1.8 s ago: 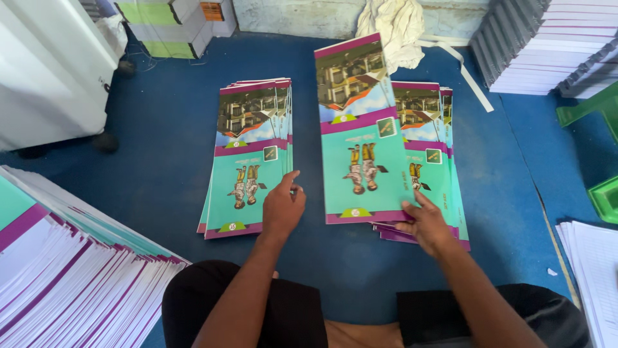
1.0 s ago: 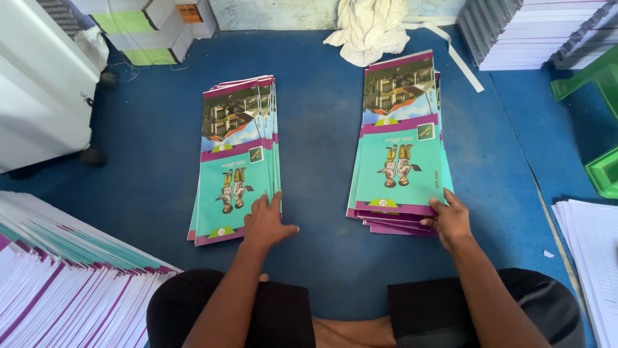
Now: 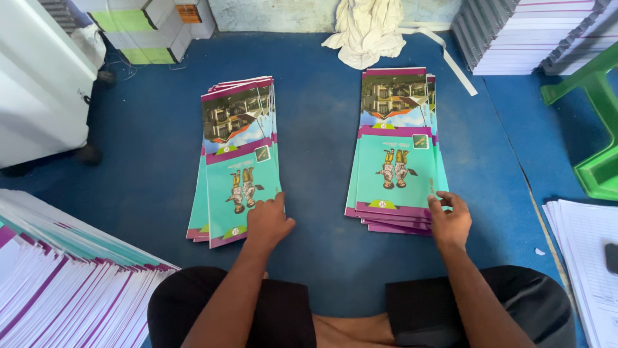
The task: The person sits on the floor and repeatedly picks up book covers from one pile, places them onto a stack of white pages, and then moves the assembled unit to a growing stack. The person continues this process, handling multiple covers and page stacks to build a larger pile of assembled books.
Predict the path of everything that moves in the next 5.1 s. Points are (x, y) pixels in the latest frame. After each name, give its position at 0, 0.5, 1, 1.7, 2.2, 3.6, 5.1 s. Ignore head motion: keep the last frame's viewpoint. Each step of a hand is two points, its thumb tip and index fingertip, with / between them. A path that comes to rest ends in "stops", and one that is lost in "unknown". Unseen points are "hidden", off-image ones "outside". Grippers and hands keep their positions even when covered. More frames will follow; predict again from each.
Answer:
teal and purple book cover: (238, 159) (241, 160) (242, 163) (243, 163) (244, 165) (301, 141) (401, 137)
teal and purple book cover: hidden hidden hidden hidden hidden (224, 161) (237, 158)
left hand: (289, 220)/(280, 195) (298, 201)/(294, 188) (305, 206)/(295, 178) (308, 214)/(298, 176) (290, 206)/(293, 190) (285, 192)/(284, 182) (275, 235)/(257, 198)
right hand: (431, 197)/(439, 193) (395, 195)/(397, 188) (316, 192)/(307, 198) (301, 193)/(288, 202) (306, 210)/(303, 202) (358, 203)/(364, 188) (435, 199)/(443, 195)

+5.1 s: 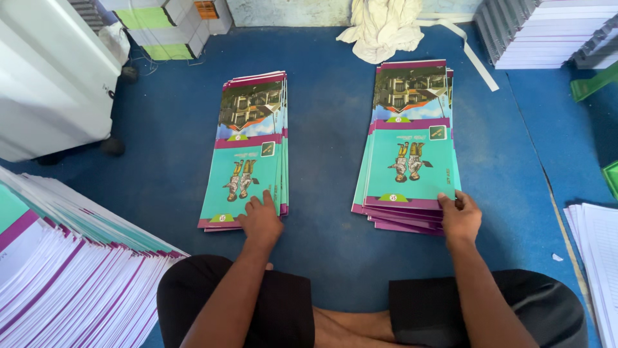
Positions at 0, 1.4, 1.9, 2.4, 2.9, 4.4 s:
teal and purple book cover: (245, 150) (246, 148) (240, 150) (241, 149) (244, 152) (340, 126)
left hand: (280, 226)/(264, 190) (286, 195)/(279, 196) (287, 195)/(281, 194) (285, 192)/(280, 190) (296, 196)/(289, 194) (282, 184)/(283, 189)
right hand: (442, 196)/(452, 192) (436, 199)/(443, 190) (400, 200)/(403, 188) (318, 198)/(318, 196) (302, 173)/(281, 191) (386, 194)/(383, 186)

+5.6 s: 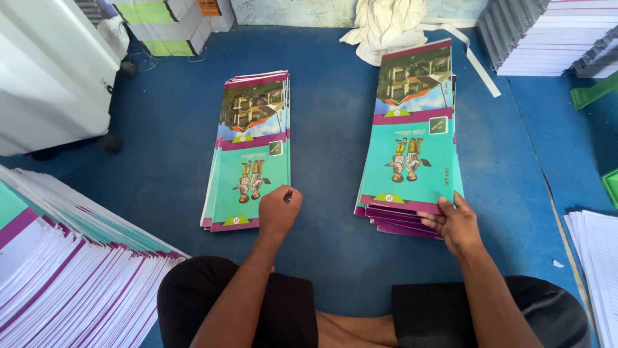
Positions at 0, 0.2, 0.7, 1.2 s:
left hand: (297, 192)/(296, 196) (295, 193)/(294, 196) (290, 211)/(265, 186) (285, 224)/(268, 201)
right hand: (444, 198)/(443, 189) (447, 199)/(444, 191) (445, 200)/(450, 194) (446, 207)/(461, 192)

